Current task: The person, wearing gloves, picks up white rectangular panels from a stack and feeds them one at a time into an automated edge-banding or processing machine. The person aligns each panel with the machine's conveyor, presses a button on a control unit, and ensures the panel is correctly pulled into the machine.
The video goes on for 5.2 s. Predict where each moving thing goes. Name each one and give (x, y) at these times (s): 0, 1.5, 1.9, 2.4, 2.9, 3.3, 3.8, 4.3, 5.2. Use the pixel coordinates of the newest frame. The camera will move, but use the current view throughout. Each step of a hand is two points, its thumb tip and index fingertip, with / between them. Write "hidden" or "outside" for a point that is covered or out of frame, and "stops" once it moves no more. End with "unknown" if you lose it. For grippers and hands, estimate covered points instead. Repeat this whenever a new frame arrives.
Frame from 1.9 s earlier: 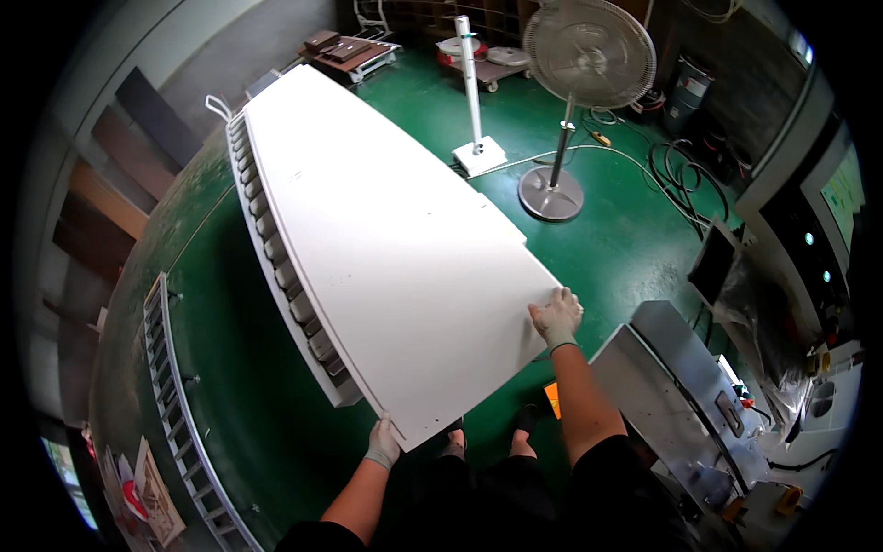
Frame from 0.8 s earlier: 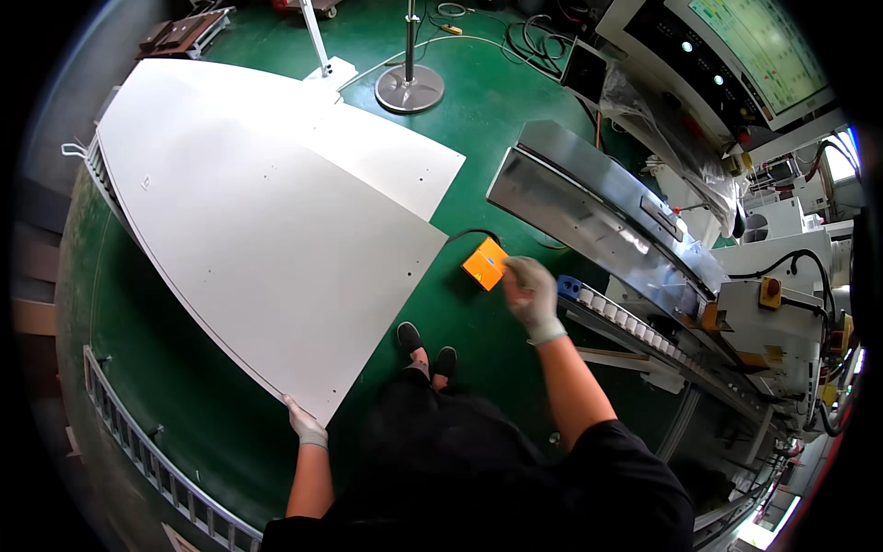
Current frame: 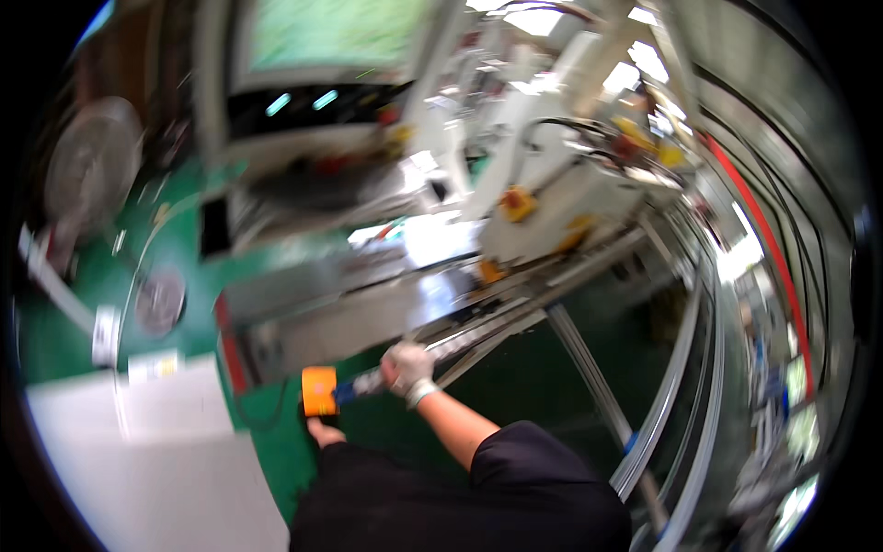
long white rectangular panel: (145, 483) (132, 529) (133, 536) (158, 550) (198, 493) (218, 480) (182, 518) (187, 496) (137, 521)
left hand: outside outside outside outside outside (408, 519)/(416, 511) (368, 549)/(366, 531) outside/(339, 546) (329, 541)/(344, 527)
right hand: (389, 361)/(396, 363) (243, 421)/(243, 406) (251, 426)/(261, 421) (274, 438)/(276, 446) (364, 496)/(364, 500) (405, 432)/(404, 440) (378, 454)/(368, 469) (389, 368)/(383, 363) (342, 345)/(340, 332)

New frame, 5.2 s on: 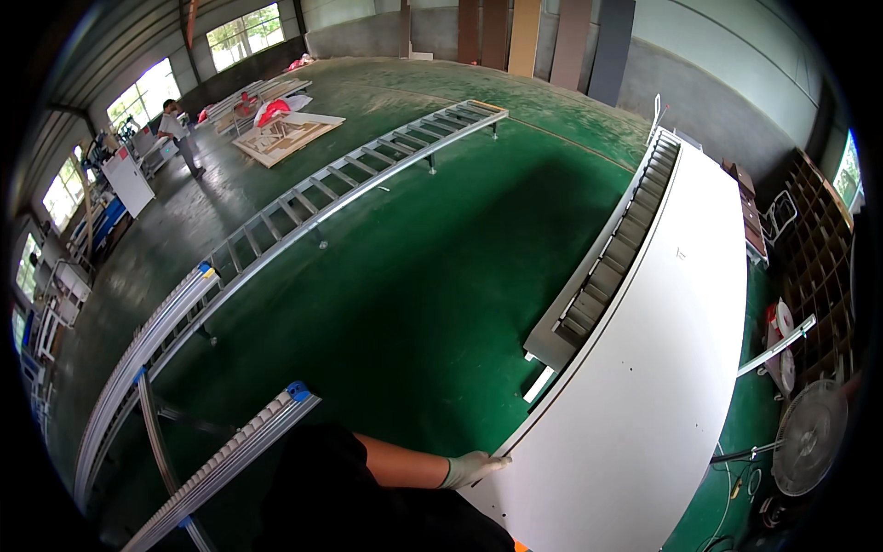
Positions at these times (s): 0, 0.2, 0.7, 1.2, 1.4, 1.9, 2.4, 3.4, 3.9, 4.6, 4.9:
long white rectangular panel: (669, 352) (667, 359) (659, 390) (663, 428) (648, 458) (613, 468) (573, 521) outside outside outside (575, 511)
left hand: (511, 461)/(488, 466) (508, 458)/(494, 467) (489, 446)/(486, 459) (509, 438)/(506, 463) (495, 465)/(489, 490) (566, 371)/(565, 384) (589, 345)/(578, 363) (556, 392)/(544, 408) (519, 474)/(505, 489) (531, 430)/(523, 442) (480, 490)/(464, 497)
right hand: outside outside outside (509, 500)/(502, 484) (487, 516)/(483, 502) outside outside outside outside outside outside

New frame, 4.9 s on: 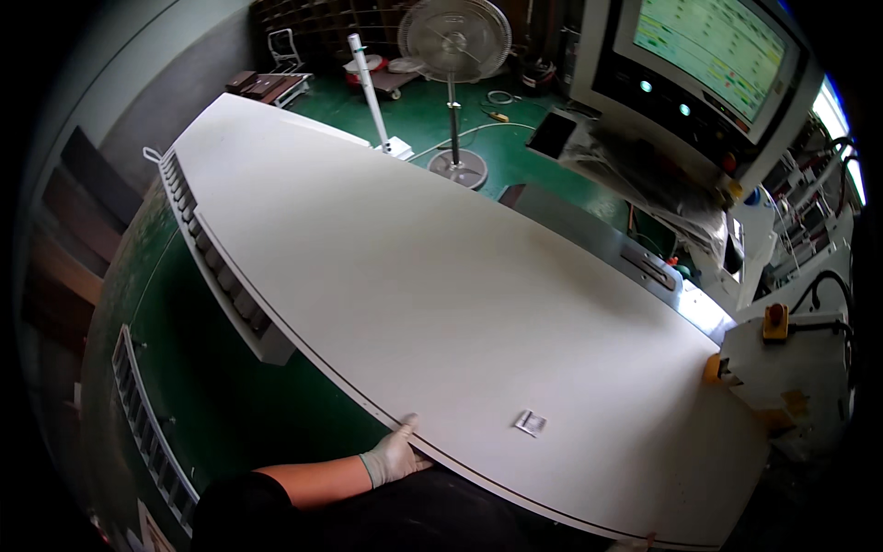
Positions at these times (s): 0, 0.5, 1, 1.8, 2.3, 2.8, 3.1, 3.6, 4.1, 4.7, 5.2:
long white rectangular panel: (448, 310) (565, 347) (653, 438) (561, 372) (524, 355) (567, 380) (616, 399) (654, 446) (696, 441) (721, 463) (748, 488)
left hand: (413, 416)/(430, 427) (316, 319)/(340, 320) (437, 327)/(454, 335) (360, 376)/(383, 377) (318, 338)/(335, 336) (333, 354)/(351, 354) (394, 375)/(393, 382) (510, 365)/(521, 338) (609, 335)/(624, 312) (607, 333)/(615, 300) (610, 326)/(616, 295)
right hand: (657, 532)/(652, 517) (588, 508)/(578, 480) (623, 516)/(620, 498) (617, 515)/(614, 490) (592, 502)/(585, 472) (603, 514)/(598, 491) (571, 499)/(567, 472) (588, 513)/(589, 489) (543, 501)/(538, 478) (599, 526)/(594, 511) (649, 530)/(647, 521)

